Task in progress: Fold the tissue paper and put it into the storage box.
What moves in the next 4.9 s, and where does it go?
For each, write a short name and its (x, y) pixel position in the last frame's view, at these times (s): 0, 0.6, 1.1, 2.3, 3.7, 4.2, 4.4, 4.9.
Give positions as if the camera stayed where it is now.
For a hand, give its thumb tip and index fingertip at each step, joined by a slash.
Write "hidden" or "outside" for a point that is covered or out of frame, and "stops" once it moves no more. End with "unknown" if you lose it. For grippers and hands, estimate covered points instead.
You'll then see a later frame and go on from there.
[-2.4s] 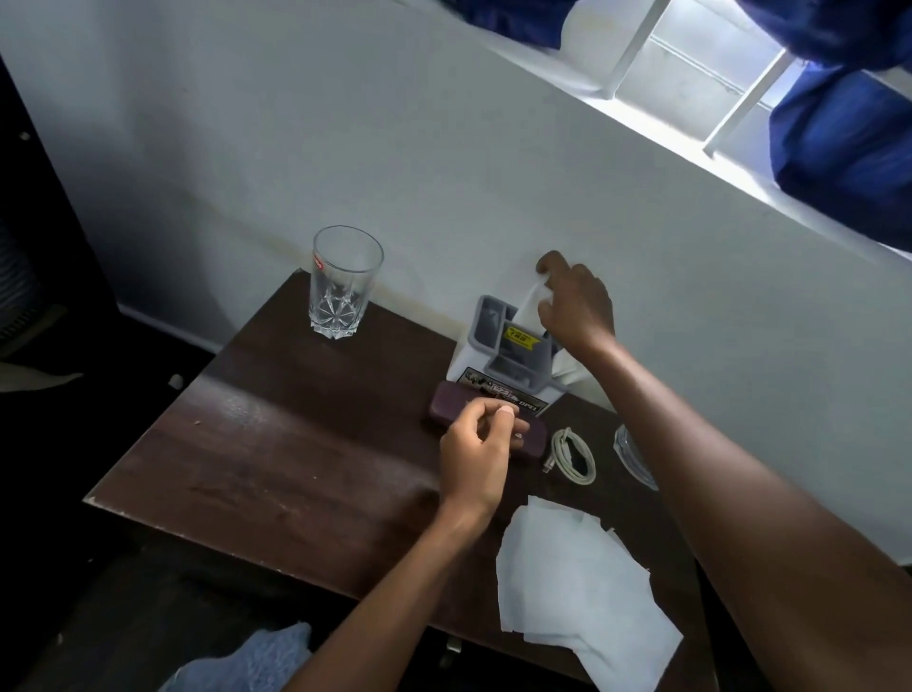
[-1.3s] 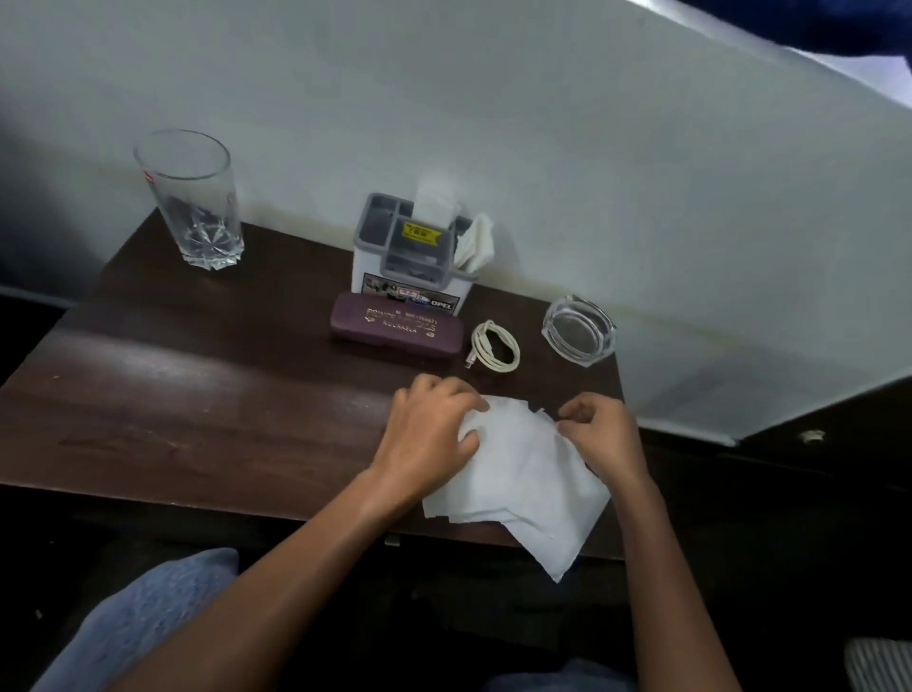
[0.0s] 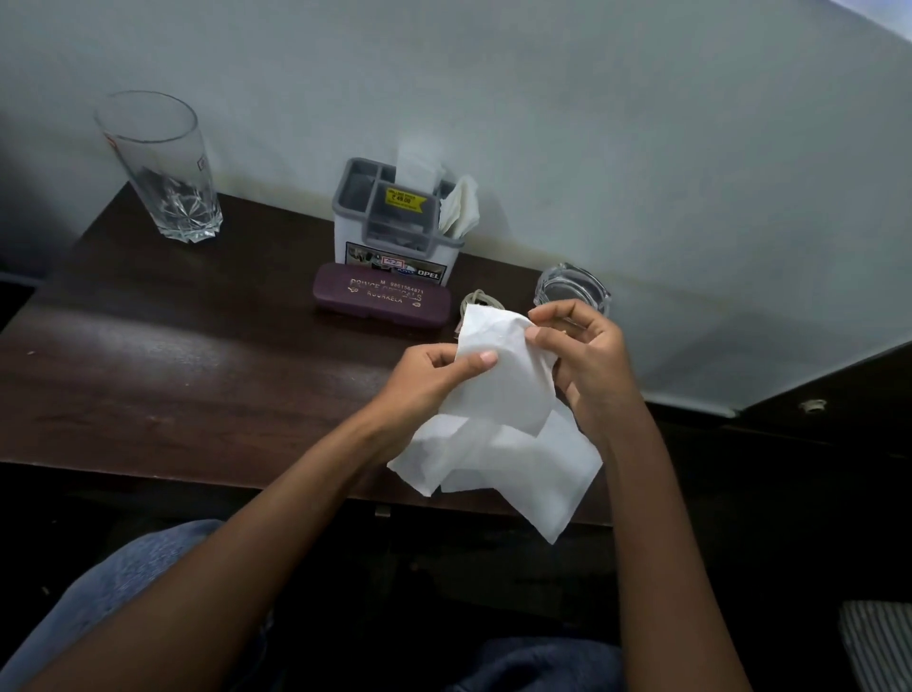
white tissue sheets: (502, 370) (428, 330) (437, 341) (479, 393) (405, 339) (399, 335) stops
left hand: (494, 356)/(492, 372) (415, 317)/(418, 301) (432, 316)/(436, 317) (484, 374)/(490, 375) (392, 322)/(396, 308) (385, 321)/(392, 309) (386, 321)/(391, 309) (377, 320)/(385, 306)
right hand: (525, 334)/(531, 319) (501, 419)/(503, 408) (554, 416)/(535, 397) (530, 351)/(513, 315) (528, 367)/(520, 370) (530, 364)/(522, 362) (517, 376)/(510, 378) (500, 380)/(496, 377)

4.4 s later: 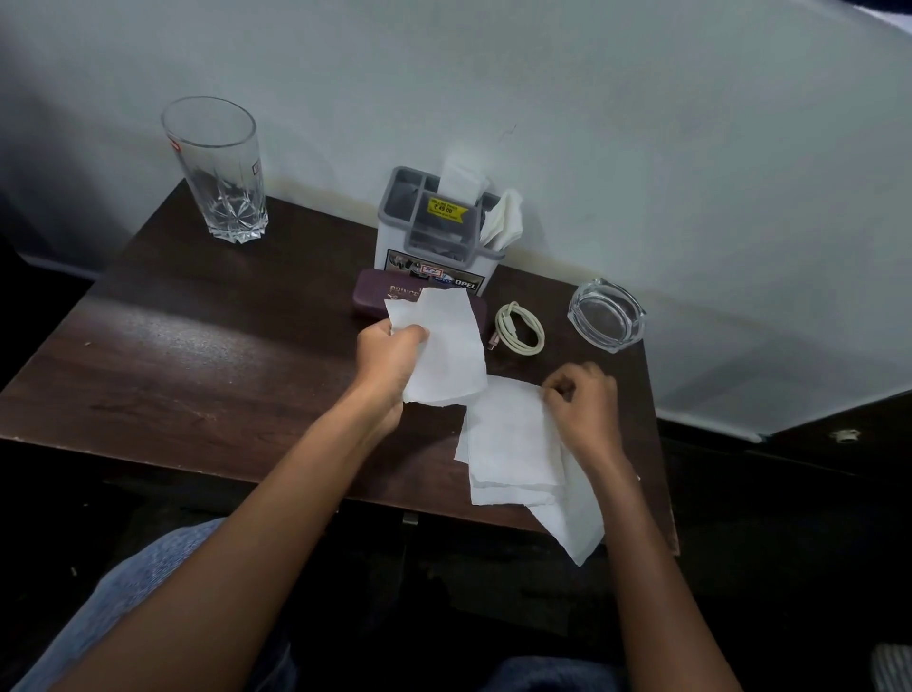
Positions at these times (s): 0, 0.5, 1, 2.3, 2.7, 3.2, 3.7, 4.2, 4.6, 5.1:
white tissue sheets: (442, 347) (437, 342) (433, 341) (511, 389) (508, 395) (510, 402) (509, 443) (516, 363) stops
left hand: (424, 330)/(430, 318) (416, 328)/(425, 315) (414, 324)/(425, 314) (491, 357)/(514, 368) (494, 345)/(517, 364) (507, 389)/(516, 370) (512, 416)/(527, 368) (493, 365)/(490, 347) (488, 354)/(486, 348) (488, 360)/(490, 348)
right hand: (548, 390)/(541, 392) (532, 394)/(528, 391) (548, 384)/(558, 378) (542, 361)/(545, 326) (538, 365)/(538, 330) (542, 367)/(544, 331) (531, 428)/(509, 358) (540, 366)/(555, 320) (551, 372)/(557, 325) (557, 375)/(561, 332)

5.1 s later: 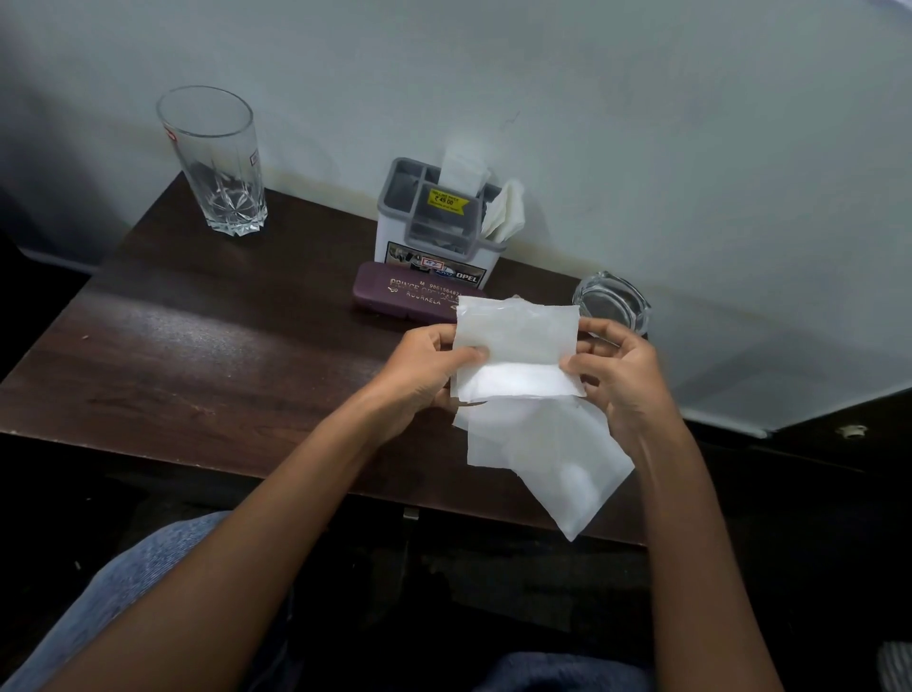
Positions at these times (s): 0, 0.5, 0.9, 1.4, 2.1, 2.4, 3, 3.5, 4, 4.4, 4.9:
white tissue sheets: (517, 351) (522, 366) (529, 366) (521, 361) (514, 334) (491, 316) (449, 171) (400, 173) (410, 172) stops
white tissue sheets: (544, 451) (544, 451) (544, 451) (544, 451) (544, 451) (544, 451) (544, 451) (544, 451) (544, 451) (544, 451) (512, 419)
left hand: (489, 353)/(492, 341) (479, 354)/(510, 353) (468, 345)/(507, 359) (483, 361)/(495, 325) (470, 338)/(470, 316) (429, 306)/(427, 289) (358, 277)/(341, 256) (387, 290)/(400, 274) (464, 340)/(474, 336) (487, 382)/(502, 359) (475, 388)/(483, 359)
right hand: (560, 369)/(564, 325) (561, 369)/(559, 351) (565, 362)/(567, 354) (554, 369)/(565, 328) (552, 333)/(562, 334) (529, 317)/(533, 309) (480, 133)/(498, 118) (373, 154)/(394, 150) (586, 373)/(589, 365) (579, 396)/(570, 401) (545, 342)/(540, 386)

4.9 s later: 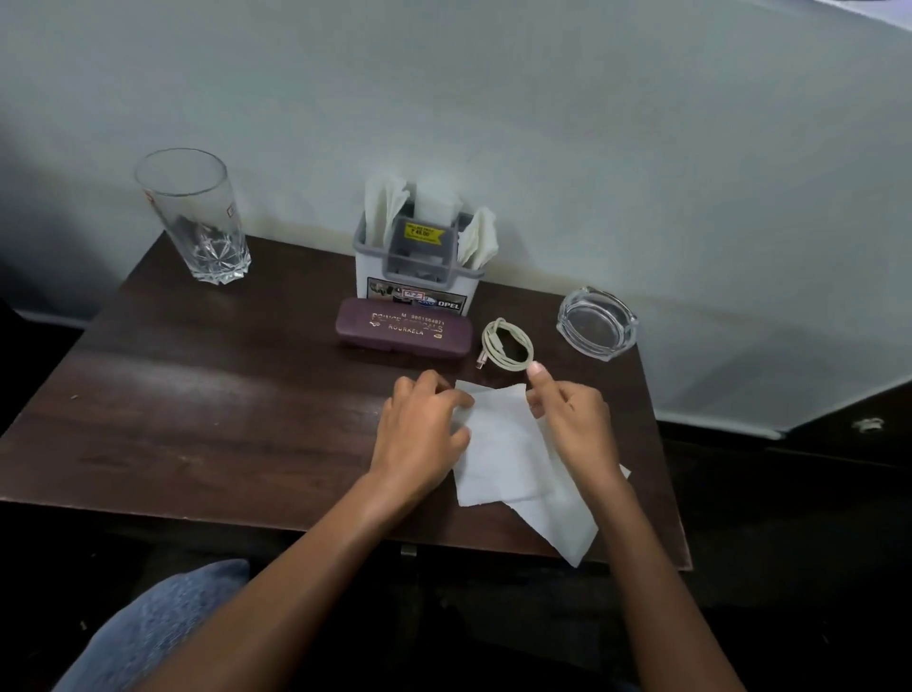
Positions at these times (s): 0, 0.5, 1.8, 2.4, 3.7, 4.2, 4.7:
white tissue sheets: (504, 444) (504, 409) (441, 408) (437, 402) (508, 467) (455, 421) (452, 416)
left hand: (464, 415)/(471, 385) (432, 320)/(454, 335) (422, 369)/(440, 375) (421, 363)/(435, 370) (513, 430)/(526, 427) (441, 404)/(456, 396) (434, 398)/(449, 393)
right hand: (529, 364)/(529, 408) (534, 363)/(540, 368) (578, 434)/(578, 436) (593, 409)/(590, 409) (515, 397)/(502, 372) (584, 460)/(595, 456) (597, 434)/(618, 430)

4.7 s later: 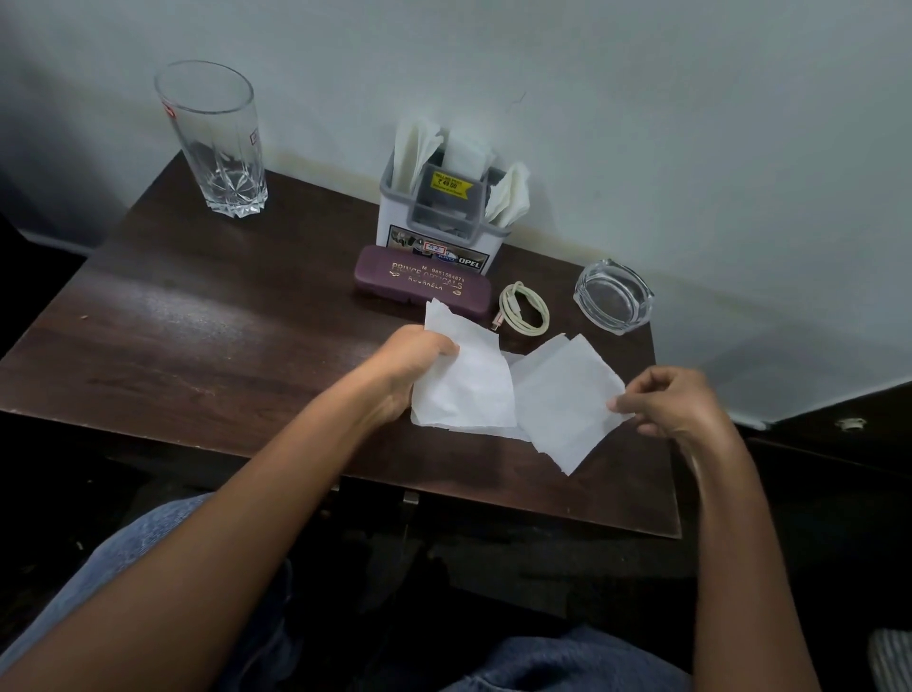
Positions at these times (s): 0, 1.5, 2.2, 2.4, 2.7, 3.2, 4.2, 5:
white tissue sheets: (465, 374) (507, 386) (479, 379) (475, 377) (474, 374) (470, 371) (509, 382) (460, 349)
left hand: (450, 354)/(464, 350) (480, 305)/(532, 347) (469, 358)/(483, 353) (466, 357)/(478, 352) (462, 352)/(477, 348) (462, 336)/(475, 341) (495, 319)/(526, 343) (447, 323)/(459, 325)
right hand: (605, 404)/(628, 401) (539, 358)/(536, 318) (621, 364)/(615, 359) (594, 378)/(592, 381) (601, 392)/(595, 393) (613, 335)/(638, 319) (537, 349)/(543, 314) (577, 354)/(580, 323)

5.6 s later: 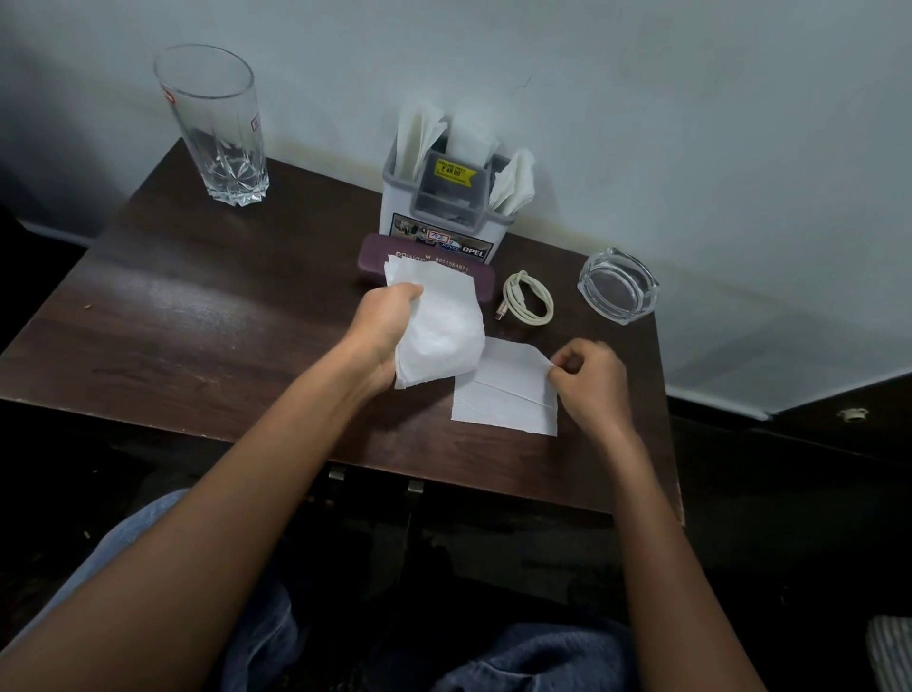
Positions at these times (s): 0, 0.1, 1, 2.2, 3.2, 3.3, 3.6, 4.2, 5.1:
white tissue sheets: (437, 321) (438, 320) (442, 324) (484, 349) (490, 341) (491, 342) (498, 375) (519, 345) (511, 347)
left hand: (422, 290)/(433, 291) (420, 291)/(432, 292) (417, 292)/(430, 291) (460, 305)/(493, 312) (490, 339)/(498, 318) (482, 344)/(491, 320) (500, 376)/(521, 342) (491, 336)/(490, 317) (463, 340)/(478, 309)
right hand: (556, 370)/(549, 368) (561, 364)/(557, 361) (519, 376)/(518, 369) (591, 286)/(592, 236) (539, 343)/(522, 301) (541, 342)/(523, 304) (535, 347)/(538, 290) (538, 336)/(553, 303) (534, 348)/(539, 324)

